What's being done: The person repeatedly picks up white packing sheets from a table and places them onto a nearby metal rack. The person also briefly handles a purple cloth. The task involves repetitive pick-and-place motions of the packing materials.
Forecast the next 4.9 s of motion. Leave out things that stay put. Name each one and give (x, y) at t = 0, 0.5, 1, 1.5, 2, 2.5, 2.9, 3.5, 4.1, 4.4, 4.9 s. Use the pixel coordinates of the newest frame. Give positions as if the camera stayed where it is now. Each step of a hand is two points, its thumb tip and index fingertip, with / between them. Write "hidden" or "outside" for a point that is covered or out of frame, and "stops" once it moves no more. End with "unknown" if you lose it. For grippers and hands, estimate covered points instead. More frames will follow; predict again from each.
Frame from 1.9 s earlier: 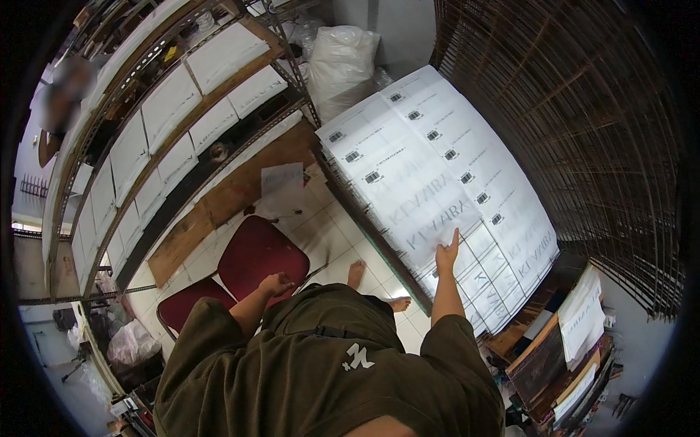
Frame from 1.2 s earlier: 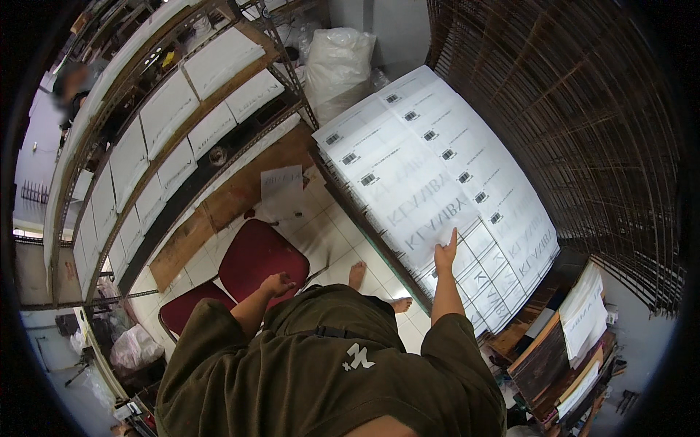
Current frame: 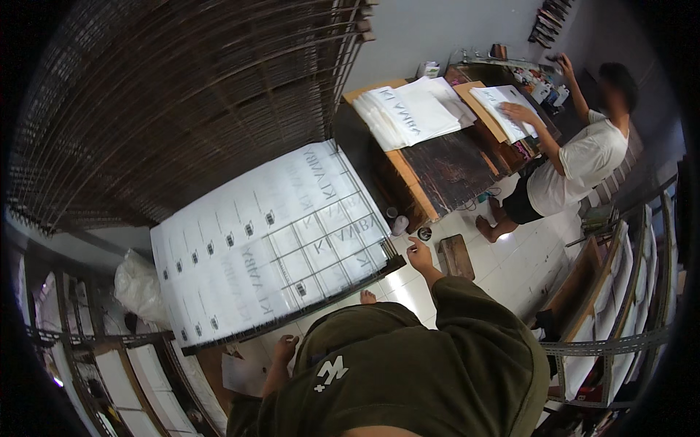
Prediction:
white printed KLAMBY packing sheet: (505, 111) (505, 111) (464, 156) (451, 175) (332, 213) (188, 306) (241, 281) (263, 284) (267, 283) (261, 285) (258, 288)
left hand: (297, 338)/(291, 336) (311, 331)/(303, 332) (312, 349)/(304, 350) (320, 339)/(310, 341) (304, 377)/(298, 379) (299, 382)/(295, 383) (300, 392)/(297, 393) (296, 403)/(291, 404) stops
right hand: (409, 250)/(410, 238) (435, 192)/(440, 186) (440, 170)/(441, 167) (443, 171)/(449, 167) (313, 181)/(295, 146) (212, 291)/(182, 276) (291, 264)/(278, 240) (311, 269)/(300, 251) (316, 267)/(308, 247) (312, 270)/(302, 251) (308, 270)/(298, 251)

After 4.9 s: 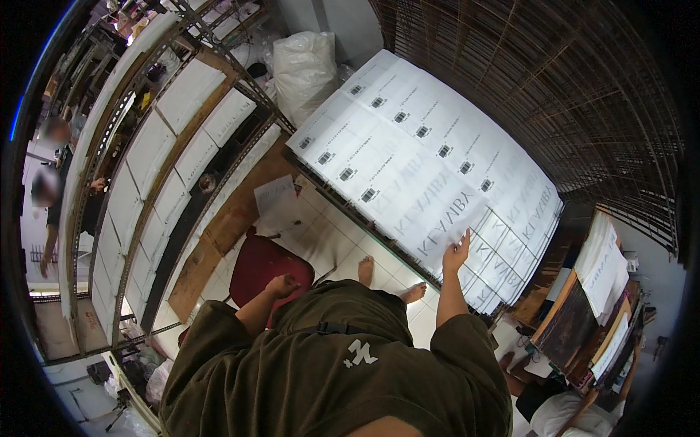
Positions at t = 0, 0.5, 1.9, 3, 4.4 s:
white printed KLAMBY packing sheet: (417, 206) (418, 206) (399, 187) stops
white printed KLAMBY packing sheet: hidden hidden (579, 323) (472, 269) (439, 226)
left hand: (300, 286)/(293, 279) (300, 287)/(292, 280) (370, 285)/(363, 274) (334, 292)/(329, 288) (311, 285)/(305, 278)
right hand: (454, 246)/(469, 230) (453, 246)/(469, 231) (556, 323)/(557, 319) (497, 223)/(492, 191) (472, 263)/(484, 246)

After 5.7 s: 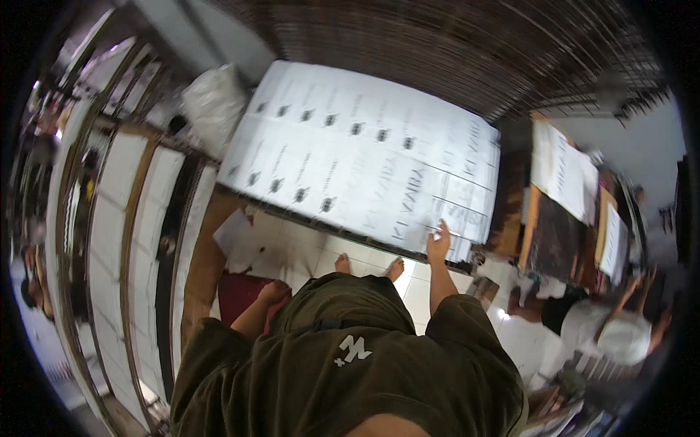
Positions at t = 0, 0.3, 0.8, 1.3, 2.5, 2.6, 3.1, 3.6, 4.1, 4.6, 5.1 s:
white printed KLAMBY packing sheet: hidden (619, 244) (619, 244) (556, 233) (478, 220) (466, 236) (427, 194) (410, 207) (409, 204) stops
left hand: (292, 291)/(288, 286) (321, 265)/(314, 257) (343, 257)/(336, 250) (340, 276)/(331, 269) (422, 245)/(413, 226) (370, 259)/(359, 246) (317, 317)/(308, 312) (315, 320)/(304, 318) (316, 322)/(310, 316) (318, 326)/(310, 322) (316, 328)/(310, 323)
right hand: (432, 237)/(442, 222) (466, 270)/(473, 260) (552, 251)/(555, 254) (552, 244)/(549, 236) (482, 195)/(470, 166) (462, 198)/(440, 170) (490, 198)/(492, 168) (457, 219)/(462, 198) (457, 216)/(461, 194) (454, 210)/(457, 188) (452, 210)/(457, 190)

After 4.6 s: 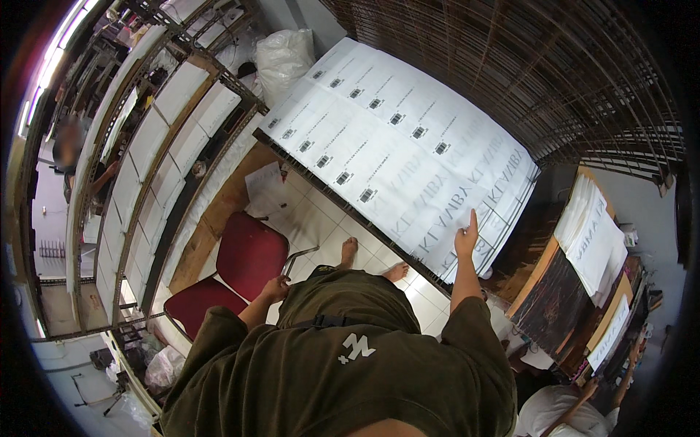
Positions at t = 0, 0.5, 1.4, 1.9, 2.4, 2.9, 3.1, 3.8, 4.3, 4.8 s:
white printed KLAMBY packing sheet: (416, 203) (418, 202) (388, 178) stops
white printed KLAMBY packing sheet: hidden hidden (616, 329) (555, 311) (546, 326) (466, 268) (420, 216) (442, 225) (438, 223) (435, 220)
left hand: (291, 287)/(287, 280) (289, 288)/(287, 281) (299, 263)/(299, 256) (325, 257)/(321, 247) (329, 257)/(325, 248) (301, 258)/(296, 252) (299, 260)/(294, 254) (302, 279)/(294, 272) (307, 300)/(301, 294) (308, 301)/(300, 295)
right hand: (464, 231)/(474, 210) (462, 230)/(474, 212) (526, 260)/(539, 267) (527, 308)/(528, 307) (555, 339)/(568, 346) (483, 258)/(484, 215) (454, 248)/(448, 194) (479, 263)/(491, 245) (473, 261)/(485, 243) (470, 260)/(482, 241)

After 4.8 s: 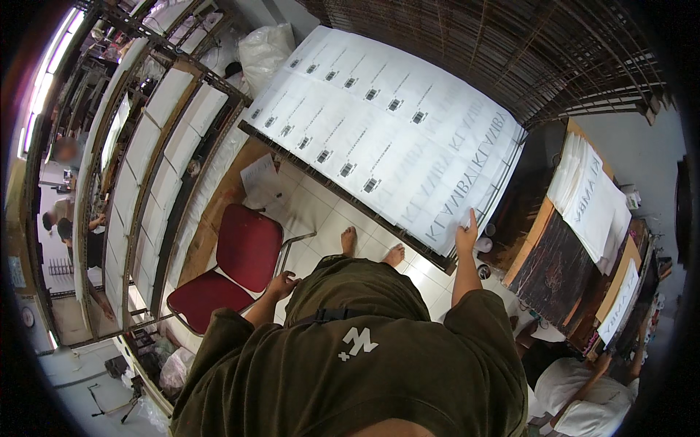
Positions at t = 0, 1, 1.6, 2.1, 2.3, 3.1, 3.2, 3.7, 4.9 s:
white printed KLAMBY packing sheet: (422, 191) (406, 184) stops
white printed KLAMBY packing sheet: hidden hidden (628, 315) (628, 315) (607, 289) (535, 230) (516, 216) (518, 142) (481, 147)
left hand: (300, 281)/(292, 276) (323, 249)/(318, 243) (329, 223)/(328, 216) (358, 201)/(359, 195) (377, 207)/(377, 200) (454, 164)/(461, 193) (452, 158)/(458, 167) (461, 123)/(466, 99) (423, 169)/(422, 162)
right hand: (461, 229)/(472, 209) (471, 273)/(477, 264) (493, 294)/(501, 292) (570, 309)/(561, 321) (571, 304)/(566, 314) (555, 259)/(563, 244) (554, 241)/(561, 224) (555, 194)/(561, 174) (487, 216)/(494, 208)

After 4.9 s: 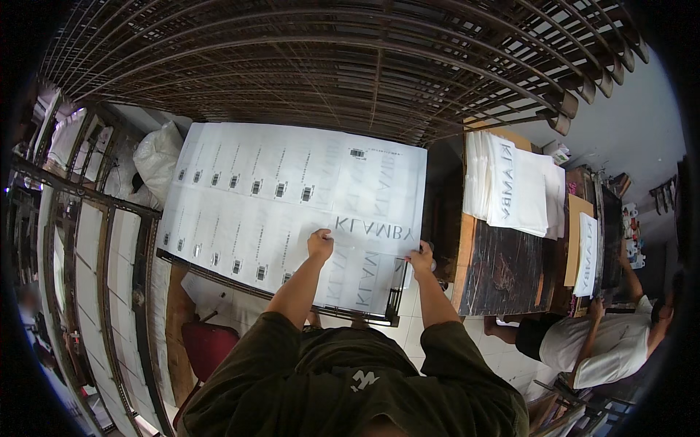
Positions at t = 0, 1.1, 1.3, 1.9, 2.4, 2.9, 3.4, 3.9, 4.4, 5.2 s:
white printed KLAMBY packing sheet: hidden (596, 263) (596, 263) (596, 263) (518, 266) (435, 291) (387, 223) (375, 225) (373, 225) (378, 221)
left hand: (331, 239)/(329, 232) (252, 298)/(246, 298) (227, 296)/(221, 297) (237, 304)/(231, 304) (275, 286)/(271, 282) (339, 264)/(382, 280) (324, 220)/(330, 205) (328, 271)/(322, 249) (325, 263)/(320, 248) (181, 61)/(219, 43)
right hand: (412, 253)/(417, 242) (403, 345)/(408, 334) (405, 324)/(413, 316) (521, 303)/(518, 300) (508, 297)/(509, 287) (480, 320)/(484, 299) (448, 242)/(442, 214) (415, 273)/(422, 255) (408, 270)/(415, 257) (430, 301)/(442, 291)

